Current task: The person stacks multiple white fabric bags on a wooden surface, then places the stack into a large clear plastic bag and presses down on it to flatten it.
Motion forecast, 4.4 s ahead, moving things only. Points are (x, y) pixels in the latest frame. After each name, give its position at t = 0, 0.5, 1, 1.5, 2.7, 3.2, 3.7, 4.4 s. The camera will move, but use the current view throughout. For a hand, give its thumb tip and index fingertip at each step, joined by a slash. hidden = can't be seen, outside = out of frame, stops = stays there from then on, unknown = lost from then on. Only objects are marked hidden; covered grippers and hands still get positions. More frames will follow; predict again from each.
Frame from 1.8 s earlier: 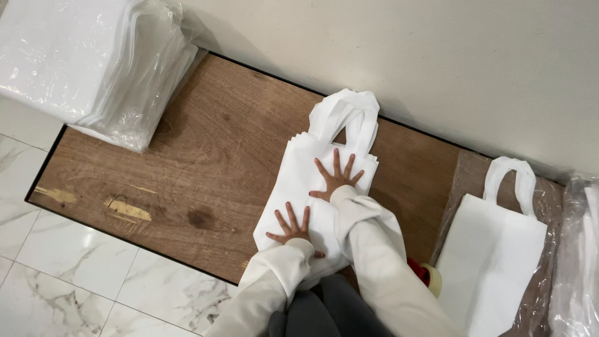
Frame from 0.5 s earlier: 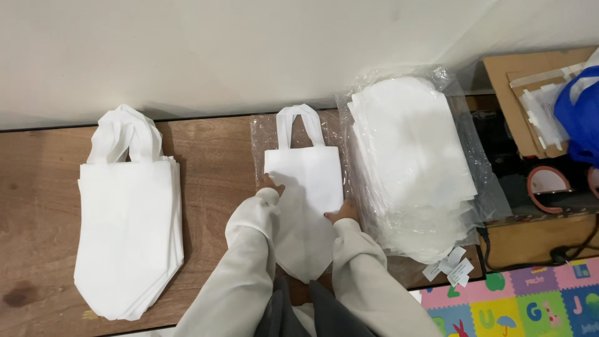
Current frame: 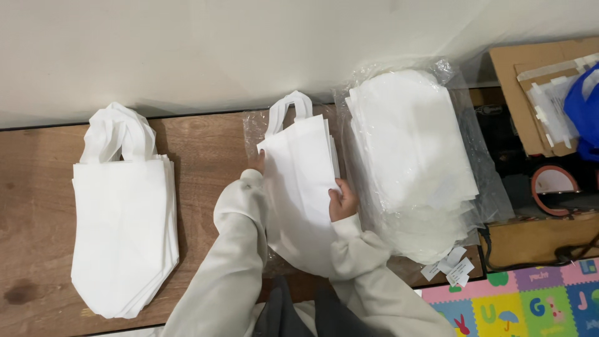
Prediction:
white fabric tote bag: (299, 189) (236, 192) (81, 241) (100, 232) (116, 224) stops
white fabric tote bag: hidden (321, 184) (321, 184) (321, 184) (321, 184) (310, 195) (305, 201) (66, 152)
left hand: (263, 144)/(266, 159) (188, 110)/(178, 78) (18, 150)/(14, 135) (93, 221)/(72, 178) (227, 195)/(230, 186) (284, 140)/(273, 138) (289, 149)/(279, 141) outside
right hand: (333, 190)/(333, 182) (296, 195)/(291, 185) (149, 225)/(156, 221) (126, 237)/(137, 204) (288, 212)/(294, 206) (320, 220)/(343, 212) (321, 220)/(336, 213) (86, 186)/(105, 154)

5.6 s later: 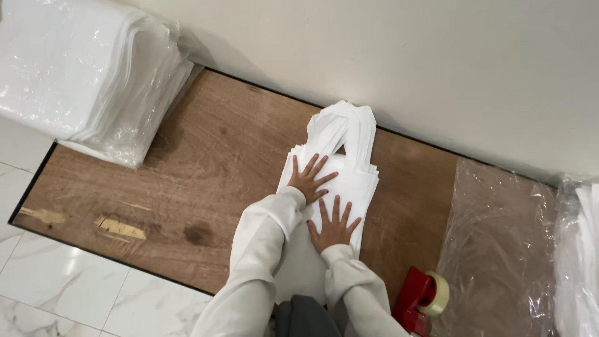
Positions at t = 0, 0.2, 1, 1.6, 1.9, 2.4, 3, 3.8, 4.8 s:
white fabric tote bag: (338, 222) (338, 222) (338, 222) (338, 222) (338, 222) (325, 221) (323, 215) (212, 190) (223, 196)
white fabric tote bag: (323, 220) (320, 222) (331, 222) (244, 203) (234, 201) (229, 192) (229, 192) hidden hidden
white fabric tote bag: hidden hidden hidden hidden hidden hidden hidden (312, 213) (325, 218)
left hand: (327, 192)/(337, 174) (304, 185)/(299, 161) (308, 184)/(302, 178) (208, 177)/(194, 170) (222, 196)/(222, 170) (311, 185)/(303, 169) (296, 181)/(295, 166) (215, 206)/(212, 179) (304, 195)/(289, 175)
right hand: (309, 222)/(320, 201) (323, 217)/(340, 201) (369, 210)/(385, 211) (287, 200)/(295, 185) (222, 214)/(230, 186) (361, 208)/(385, 207) (371, 205)/(386, 201) (223, 211)/(232, 182) (356, 214)/(378, 208)

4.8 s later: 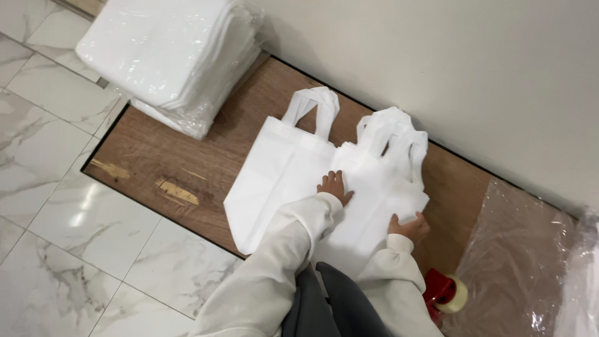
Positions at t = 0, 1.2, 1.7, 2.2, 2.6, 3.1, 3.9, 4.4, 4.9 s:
white fabric tote bag: (370, 217) (321, 187) (279, 179) (279, 179) (279, 179) (279, 179) hidden hidden hidden
white fabric tote bag: hidden hidden (362, 209) (362, 209) (365, 213) (373, 216) (284, 189) stops
left hand: (351, 193)/(339, 173) (295, 151)/(290, 144) (278, 209)/(273, 170) (283, 212)/(277, 170) (345, 201)/(334, 179) (343, 187)/(337, 177) (290, 170)/(296, 147) (300, 127)/(293, 105) (303, 128)/(301, 123)
right hand: (394, 218)/(416, 215) (379, 185)/(397, 181) (283, 195)/(289, 164) (290, 191)/(296, 162) (387, 212)/(408, 215) (404, 214)/(417, 208) (306, 189)/(327, 167) (276, 214)/(279, 183) (274, 215)/(276, 184)

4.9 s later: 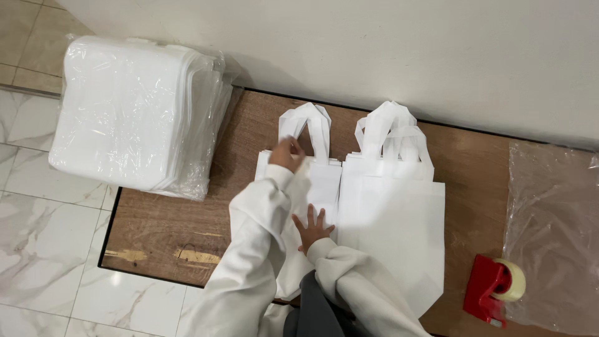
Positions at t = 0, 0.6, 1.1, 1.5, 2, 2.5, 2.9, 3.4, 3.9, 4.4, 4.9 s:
white fabric tote bag: (304, 217) (281, 205) (281, 205) hidden hidden hidden hidden hidden hidden hidden hidden
white fabric tote bag: (393, 239) (393, 239) (419, 242) (365, 207) (297, 219) (306, 212) (300, 209) stops
white fabric tote bag: hidden hidden hidden hidden (388, 218) (388, 218) (388, 218) (388, 218) (388, 218) (408, 222) (402, 249)
left hand: (302, 153)/(297, 149) (341, 189)/(328, 163) (392, 191)/(380, 181) (337, 144)/(320, 124) (282, 167)/(271, 144) (296, 125)/(274, 99) (289, 112)/(275, 79) (328, 170)/(331, 149) (345, 165)/(335, 148) (380, 197)/(370, 184) (374, 153)/(357, 150)
right hand: (301, 250)/(292, 217) (406, 217)/(421, 202) (441, 238)/(446, 227) (385, 209)/(393, 194) (318, 221)/(335, 195) (294, 247)/(297, 205) (295, 245)/(297, 205) (298, 247)/(299, 207) (371, 200)/(382, 189) (439, 213)/(446, 210) (426, 236)/(430, 222)

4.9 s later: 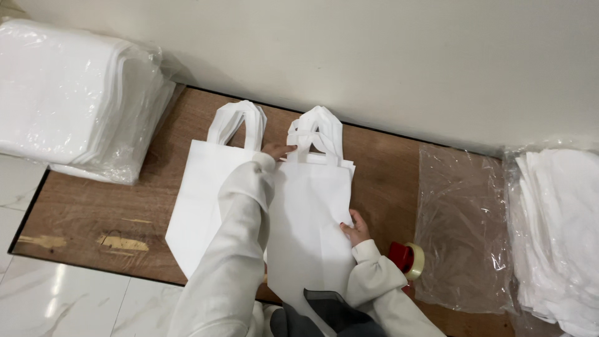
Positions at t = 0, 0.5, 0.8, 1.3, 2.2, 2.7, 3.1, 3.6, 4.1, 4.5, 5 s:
white fabric tote bag: (311, 229) (215, 196) (216, 199) (207, 192) (200, 195) (200, 195) (200, 195) hidden hidden hidden hidden
white fabric tote bag: hidden (307, 208) (307, 208) (307, 208) (304, 208) (324, 222) (272, 229) (204, 198) (208, 194) (214, 195) (214, 195)
white fabric tote bag: hidden hidden hidden hidden hidden hidden hidden (299, 202) (299, 202) (299, 202) (325, 214)
left hand: (296, 147)/(286, 147) (220, 110)/(219, 76) (207, 143)/(210, 123) (237, 179)/(244, 148) (282, 184)/(283, 159) (296, 159)/(287, 162) (260, 117)/(278, 146) (207, 113)/(199, 92) (232, 189)/(249, 158) (236, 191)/(250, 155) (309, 177)/(298, 166)
right hand: (340, 223)/(344, 212) (258, 195)/(269, 192) (252, 203)/(265, 201) (210, 240)/(222, 191) (321, 213)/(350, 204) (353, 215)/(358, 201) (298, 221)/(295, 211) (254, 202)/(262, 203) (254, 206)/(270, 201) (297, 205)/(309, 196) (350, 222)/(359, 219)

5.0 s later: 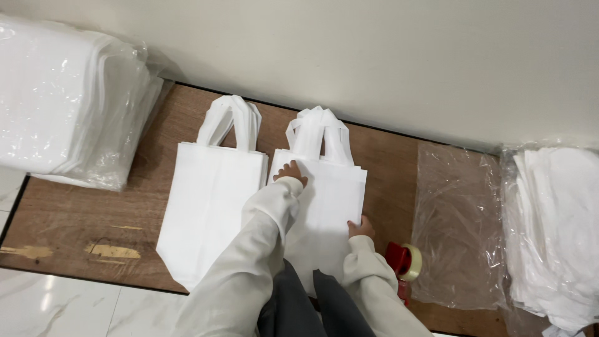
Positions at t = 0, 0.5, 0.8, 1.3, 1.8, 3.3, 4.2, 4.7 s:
white fabric tote bag: (323, 217) (327, 228) (309, 214) (220, 212) (216, 207) (207, 211) hidden hidden
white fabric tote bag: hidden hidden hidden (309, 215) (309, 215) (327, 232) (234, 202) (219, 211)
left hand: (306, 179)/(294, 167) (316, 164)/(297, 158) (307, 135)/(303, 123) (194, 127)/(195, 111) (229, 179)/(231, 147) (305, 159)/(296, 161) (227, 115)/(223, 71) (204, 157)/(199, 129)
right hand: (347, 223)/(356, 219) (357, 232)/(357, 220) (330, 220)/(334, 206) (240, 212)/(254, 202) (204, 238)/(220, 201) (361, 230)/(367, 219) (257, 211)/(267, 199) (243, 216)/(254, 215)

